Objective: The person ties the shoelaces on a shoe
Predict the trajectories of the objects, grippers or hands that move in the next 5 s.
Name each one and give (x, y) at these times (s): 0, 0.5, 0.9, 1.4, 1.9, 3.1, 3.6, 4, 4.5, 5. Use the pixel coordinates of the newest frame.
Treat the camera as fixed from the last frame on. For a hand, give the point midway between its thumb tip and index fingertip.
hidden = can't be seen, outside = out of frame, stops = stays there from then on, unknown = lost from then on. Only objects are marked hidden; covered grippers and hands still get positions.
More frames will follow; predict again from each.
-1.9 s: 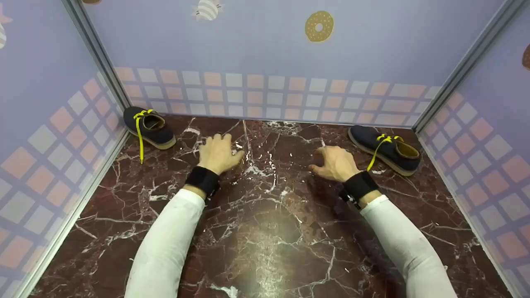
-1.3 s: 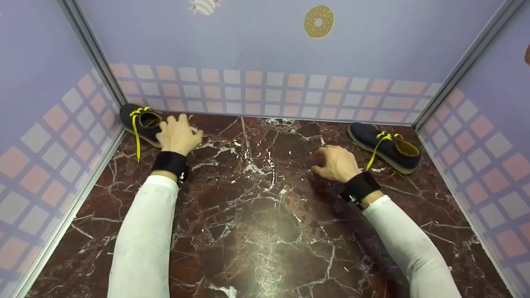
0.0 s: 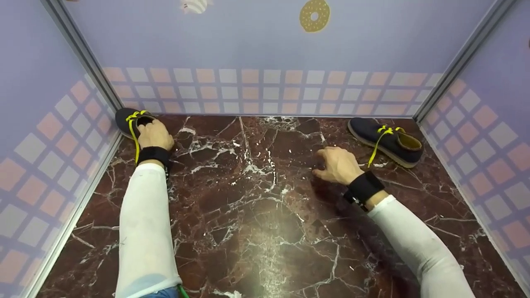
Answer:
navy shoe with yellow laces: (136, 125) (137, 124) (137, 125) (139, 123) (149, 118) (195, 116) (217, 120) (233, 126) (247, 135) (266, 151)
yellow shoelace: (133, 118) (134, 117) (134, 117) (138, 114) (148, 109) (193, 107) (214, 113) (229, 117) (246, 127) (266, 142)
left hand: (160, 126) (159, 129) (158, 127) (162, 123) (172, 120) (212, 123) (230, 133) (243, 140) (258, 152) (275, 169)
right hand: (313, 160) (313, 162) (313, 163) (312, 166) (310, 167) (302, 166) (297, 165) (293, 164) (287, 162) (283, 158)

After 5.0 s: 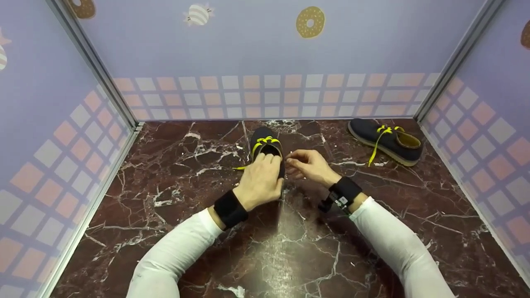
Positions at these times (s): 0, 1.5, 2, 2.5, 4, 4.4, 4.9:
navy shoe with yellow laces: (267, 151) (278, 179) (279, 188) (279, 188) (279, 194) stops
yellow shoelace: (265, 142) (277, 174) (278, 174) (278, 174) (279, 174) stops
left hand: (276, 169) (289, 207) (263, 184) (265, 179) (273, 157) (273, 158) (278, 160)
right hand: (284, 159) (285, 176) (287, 174) (286, 171) (284, 155) stops

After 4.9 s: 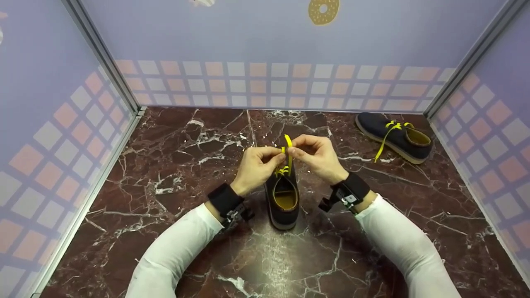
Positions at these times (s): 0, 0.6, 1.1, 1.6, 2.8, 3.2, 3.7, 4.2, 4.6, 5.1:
right hand: (286, 147) (285, 146) (279, 144) (285, 145) (284, 163) (280, 164) (278, 162) (279, 165) (278, 155) (282, 140)

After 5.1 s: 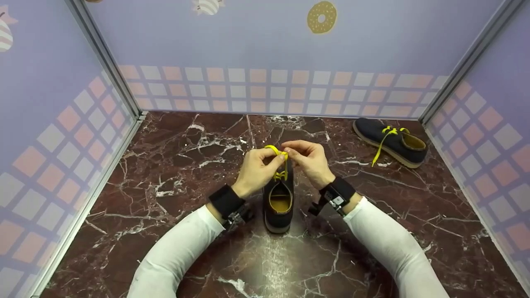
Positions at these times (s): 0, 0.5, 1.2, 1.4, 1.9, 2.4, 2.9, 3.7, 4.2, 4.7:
left hand: (280, 156) (280, 150) (276, 155) (275, 160) (282, 163) (286, 174) (288, 173) (268, 142) (256, 140) (255, 139)
right hand: (282, 144) (285, 138) (288, 136) (288, 136) (287, 137) (287, 138) (286, 138) (300, 130) stops

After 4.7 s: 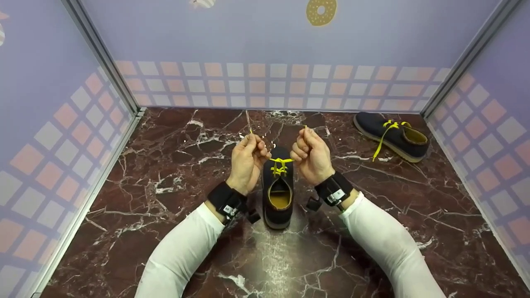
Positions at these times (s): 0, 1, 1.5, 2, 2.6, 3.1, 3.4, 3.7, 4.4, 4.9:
left hand: (254, 135) (245, 138) (241, 140) (237, 142) (228, 149) (230, 151) (240, 146) (261, 161) (266, 180) (268, 181)
right hand: (301, 128) (310, 132) (312, 134) (315, 136) (320, 143) (321, 146) (322, 145) (304, 156) (293, 177) (295, 179)

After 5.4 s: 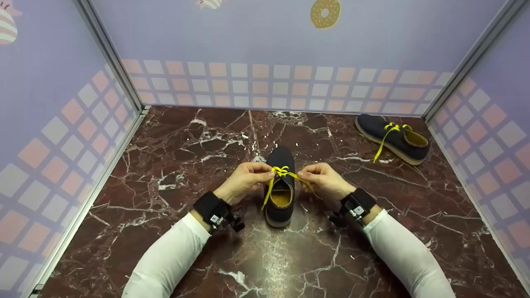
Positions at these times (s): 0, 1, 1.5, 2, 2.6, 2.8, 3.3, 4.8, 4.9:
left hand: (273, 171) (277, 162) stops
right hand: (296, 176) (294, 180) (297, 177) (303, 168) (308, 154) (305, 150) (284, 135) (275, 158) (277, 159)

